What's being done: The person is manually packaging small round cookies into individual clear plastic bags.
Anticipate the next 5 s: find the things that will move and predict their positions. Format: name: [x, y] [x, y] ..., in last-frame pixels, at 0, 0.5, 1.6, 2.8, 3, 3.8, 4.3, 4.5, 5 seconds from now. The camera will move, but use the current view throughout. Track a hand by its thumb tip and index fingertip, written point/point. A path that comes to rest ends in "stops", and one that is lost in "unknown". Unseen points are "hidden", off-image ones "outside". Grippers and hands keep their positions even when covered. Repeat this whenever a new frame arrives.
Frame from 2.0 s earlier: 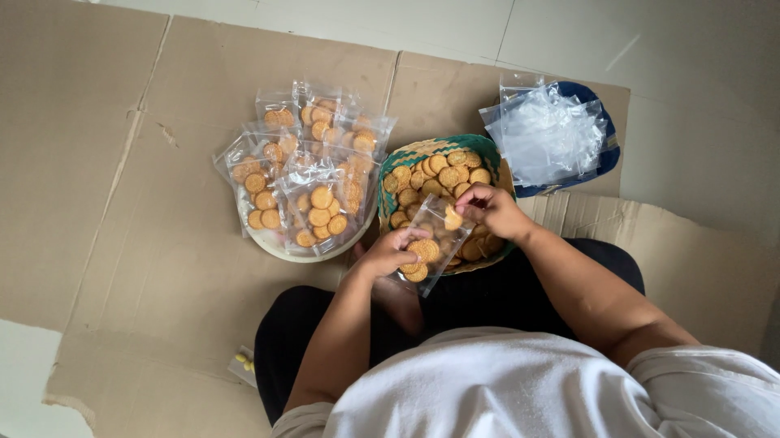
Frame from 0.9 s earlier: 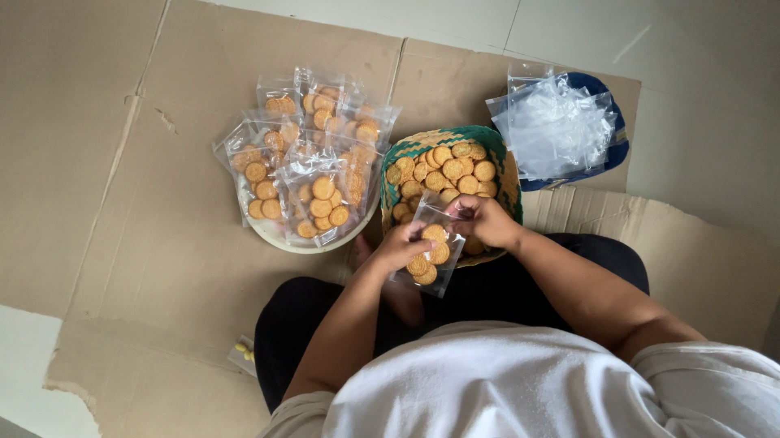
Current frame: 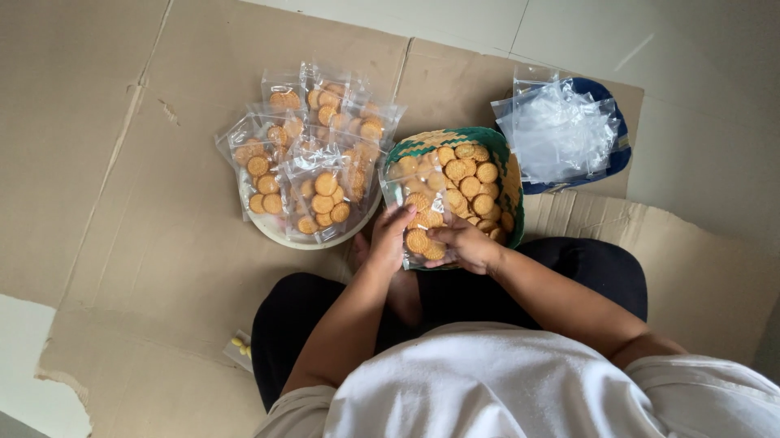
clear plastic bag of cookies: [420, 217] [425, 216] [436, 233] [436, 233] [435, 233] [433, 238] [425, 236] [427, 240] [432, 238]
small round cookie: [418, 202] [417, 200] [428, 203] [440, 216] [440, 220] [436, 226] [435, 217] stops
small clear candy bag: [239, 349] [239, 349] [239, 349] [239, 349] [239, 349] [239, 349] [223, 347] [236, 340] [231, 322]
left hand: [416, 205]/[412, 207] [418, 213]/[416, 203] [432, 224]/[432, 230] [435, 236]/[424, 207] [435, 238]/[428, 207] [426, 241]/[411, 197] [249, 355]/[202, 342] [254, 358]/[225, 348] [237, 334]/[217, 316]
right hand: [429, 235]/[425, 219] [436, 241]/[436, 232] [441, 226]/[443, 202] [454, 217]/[463, 166] [453, 212]/[454, 193] [454, 217]/[453, 188] [449, 211]/[453, 186] [452, 211]/[455, 188] [458, 211]/[461, 188]

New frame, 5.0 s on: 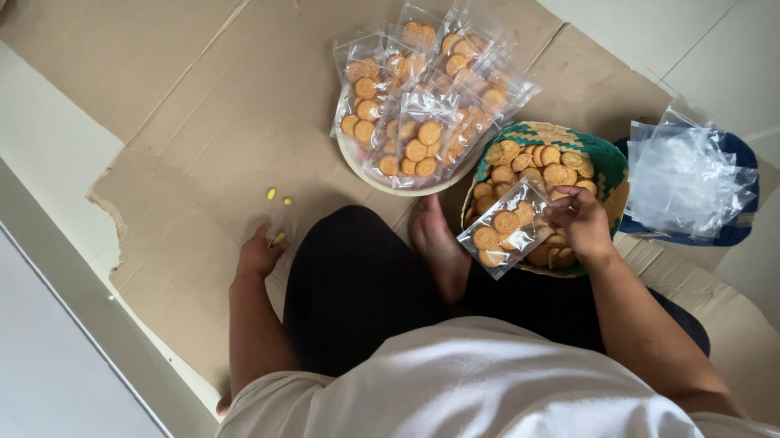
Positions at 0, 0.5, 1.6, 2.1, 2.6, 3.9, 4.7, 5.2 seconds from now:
clear plastic bag of cookies: [507, 227] [515, 230] [513, 232] [507, 230] [506, 231] [555, 265] [513, 205] [513, 202]
small round cookie: [523, 213] [529, 216] [528, 219] [523, 215] [521, 214] [563, 248] [511, 197] [512, 192]
small clear candy bag: [280, 234] [284, 258] stops
yellow candy: [288, 201] [288, 201] [322, 177] hidden hidden hidden hidden hidden
yellow candy: [279, 238] [287, 259] stops
left hand: [281, 247]/[267, 224] [266, 203]/[245, 186] [320, 188]/[317, 177] unknown
right hand: [547, 210]/[558, 189] [557, 216]/[567, 192] [555, 218]/[565, 194] [551, 215]/[557, 190] [546, 212]/[554, 189] [609, 245]/[609, 215] unknown

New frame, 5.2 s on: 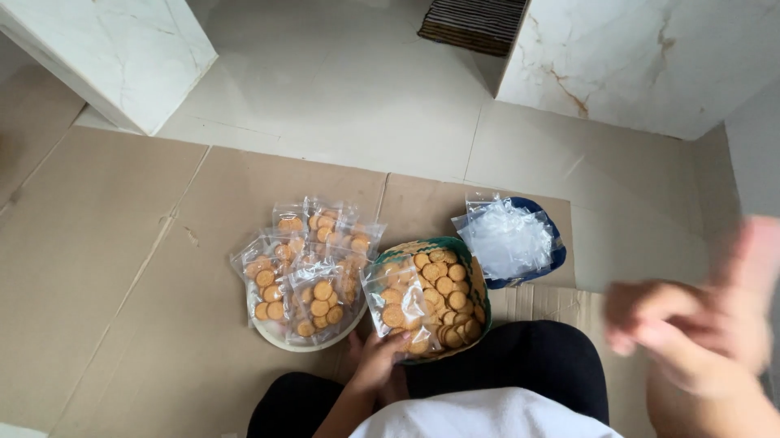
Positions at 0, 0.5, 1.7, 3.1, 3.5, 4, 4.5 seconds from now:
clear plastic bag of cookies: [396, 304] [418, 333] [409, 360] [426, 351] stops
small round cookie: [391, 297] [414, 320] [400, 347] [415, 336] [412, 331] [416, 338] [412, 329]
left hand: [404, 336]/[402, 318] [418, 360]/[419, 344] [394, 334]/[395, 328] [410, 317]/[410, 316] [401, 314]/[402, 316] [407, 322]/[410, 321] [395, 315]/[404, 313]
right hand: [558, 270]/[542, 237] [428, 331]/[423, 332] [407, 330]/[404, 333] [408, 317]/[416, 316] [418, 304]/[419, 313] [416, 318]/[416, 319] [424, 301]/[418, 310]

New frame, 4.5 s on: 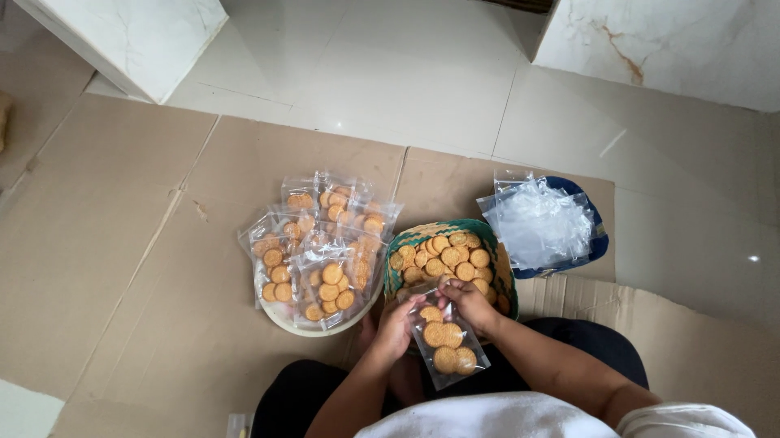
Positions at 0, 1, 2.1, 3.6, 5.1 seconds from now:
left hand: [413, 299]/[423, 297] [421, 297]/[424, 298] [415, 294]/[419, 299] [430, 301]/[433, 303] [423, 297]/[423, 298]
right hand: [444, 286]/[437, 295] [438, 288]/[435, 299] [439, 289]/[441, 295] [427, 301]/[437, 303] [426, 298]/[431, 298]

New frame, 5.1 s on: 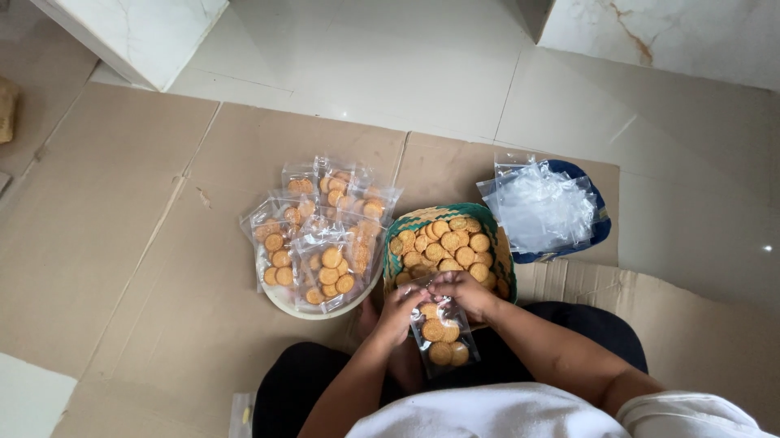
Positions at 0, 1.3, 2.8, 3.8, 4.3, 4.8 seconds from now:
clear plastic bag of cookies: [441, 327] [434, 319] [413, 292] [273, 259] [277, 269] [277, 269]
left hand: [424, 286]/[424, 287] [413, 280]/[415, 281] [400, 299]/[399, 293] [277, 282]/[258, 270] [248, 297]/[239, 288] [251, 432]/[224, 418]
right hand: [427, 287]/[432, 287] [433, 278]/[439, 282] [453, 261]/[453, 265] [448, 284]/[438, 277] stops

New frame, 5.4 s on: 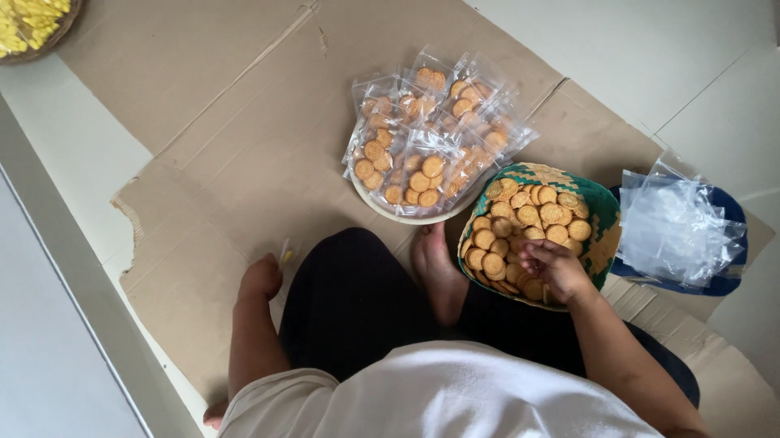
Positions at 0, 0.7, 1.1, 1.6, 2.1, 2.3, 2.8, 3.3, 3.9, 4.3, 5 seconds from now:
small clear candy bag: [286, 254] [278, 253] [287, 298] stops
yellow candy: [288, 255] [292, 241] [287, 239] hidden hidden hidden hidden hidden hidden hidden hidden
empty clear plastic bag: hidden hidden hidden hidden hidden hidden [659, 223] [689, 184] [498, 231] [479, 249] [486, 262]
left hand: [274, 268]/[273, 269] [265, 270]/[278, 248] [287, 255]/[278, 251] [301, 246]/[298, 240] outside outside [440, 308]/[441, 282] [338, 276]/[317, 249] [481, 214]/[490, 208] [467, 209]/[494, 201] [495, 239]/[520, 231]
right hand: [529, 247]/[523, 243] [665, 226]/[683, 217] [644, 224]/[667, 222] [651, 220]/[656, 223] [659, 222]/[662, 226] [664, 225]/[663, 228] [617, 230]/[637, 222] [685, 226]/[692, 216] [498, 273]/[493, 262] [547, 232]/[543, 243] [516, 248]/[532, 218]

